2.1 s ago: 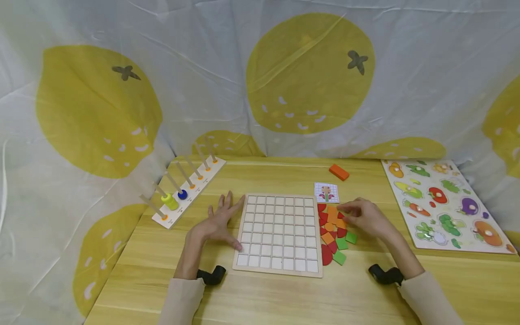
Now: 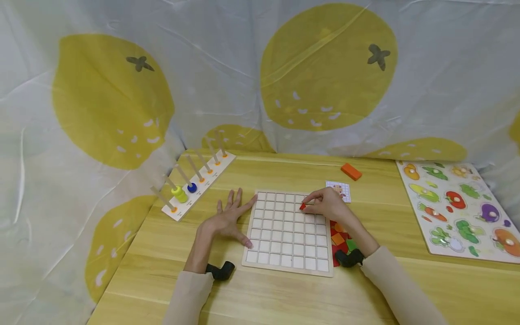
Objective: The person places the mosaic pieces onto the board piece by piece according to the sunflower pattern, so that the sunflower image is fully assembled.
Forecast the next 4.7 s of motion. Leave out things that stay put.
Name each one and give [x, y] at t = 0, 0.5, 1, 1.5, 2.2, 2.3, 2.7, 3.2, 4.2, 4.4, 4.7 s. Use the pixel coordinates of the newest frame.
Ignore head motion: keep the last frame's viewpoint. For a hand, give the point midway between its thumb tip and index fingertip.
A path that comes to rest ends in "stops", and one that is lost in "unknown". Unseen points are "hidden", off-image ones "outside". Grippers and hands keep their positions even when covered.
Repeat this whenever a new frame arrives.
orange square tile: [344, 212] [344, 212] [344, 212] [344, 212] [344, 212] [344, 212] [344, 212] [346, 210] [327, 206] [308, 205] [293, 206]
right hand: [298, 208] [296, 208] [297, 208] [295, 208] [341, 211] [343, 212] [344, 212] [344, 210] [325, 208] [305, 207] [290, 208]

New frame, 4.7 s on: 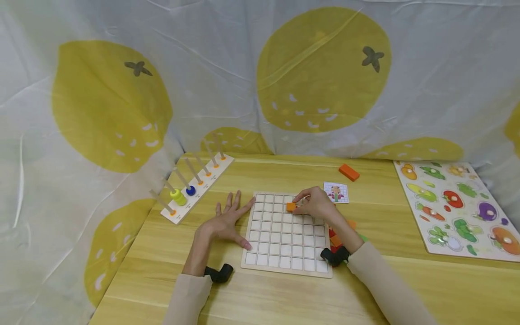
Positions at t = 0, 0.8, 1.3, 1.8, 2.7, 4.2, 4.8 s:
right hand: [288, 209] [284, 210] [307, 208] [336, 212] [329, 225] stops

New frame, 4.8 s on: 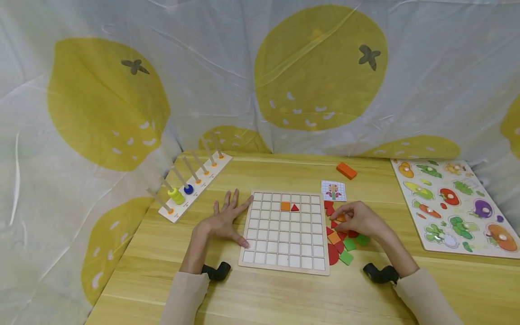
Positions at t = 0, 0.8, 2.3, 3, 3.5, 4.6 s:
red triangle tile: [334, 224] [321, 210] [277, 206] stops
right hand: [328, 225] [316, 214] [272, 207] [301, 210] [335, 216] [337, 224]

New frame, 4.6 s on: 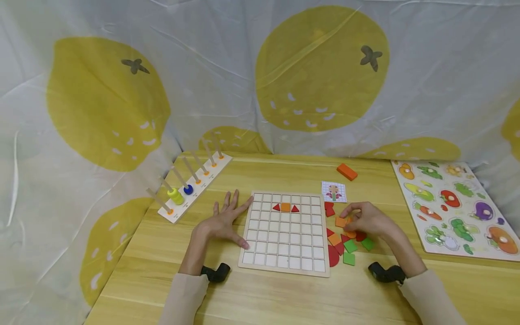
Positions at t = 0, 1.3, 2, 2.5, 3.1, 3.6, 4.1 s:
orange square tile: [342, 221] [300, 216] [299, 217] stops
right hand: [337, 225] [296, 219] [295, 220] [293, 218] [292, 218] [331, 220] [342, 232]

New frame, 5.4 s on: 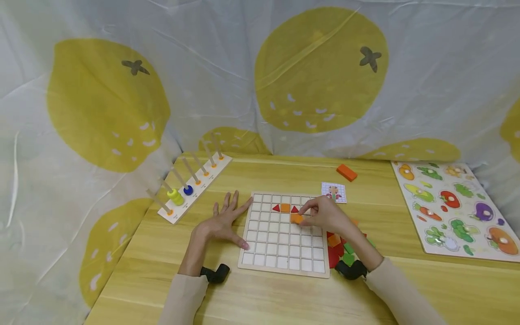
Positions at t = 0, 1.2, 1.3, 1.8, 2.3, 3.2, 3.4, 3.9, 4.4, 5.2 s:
orange round tile: [298, 219] [285, 217] stops
red triangle tile: hidden hidden hidden [344, 240] [344, 240] [344, 240] [343, 237] [343, 228] [342, 225] [296, 229]
right hand: [294, 222] [284, 217] [291, 215] [343, 224] [345, 228] [341, 232] [338, 234] [338, 231] [331, 229] [289, 229]

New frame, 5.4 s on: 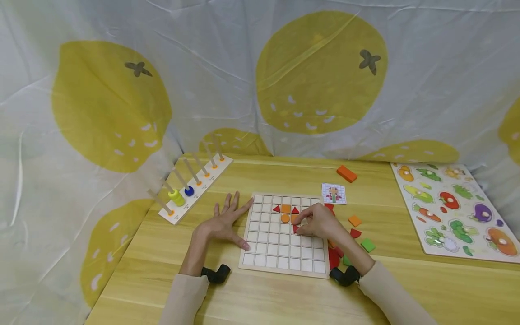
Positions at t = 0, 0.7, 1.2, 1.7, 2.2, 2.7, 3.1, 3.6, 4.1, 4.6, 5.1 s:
orange square tile: [354, 220] [354, 220] [354, 220] [348, 220] [347, 218] [296, 224] [288, 227] stops
right hand: [290, 229] [295, 224] [341, 217] [346, 222] [342, 221] [294, 228] [284, 230] [282, 229] [283, 230] [290, 230] [289, 229]

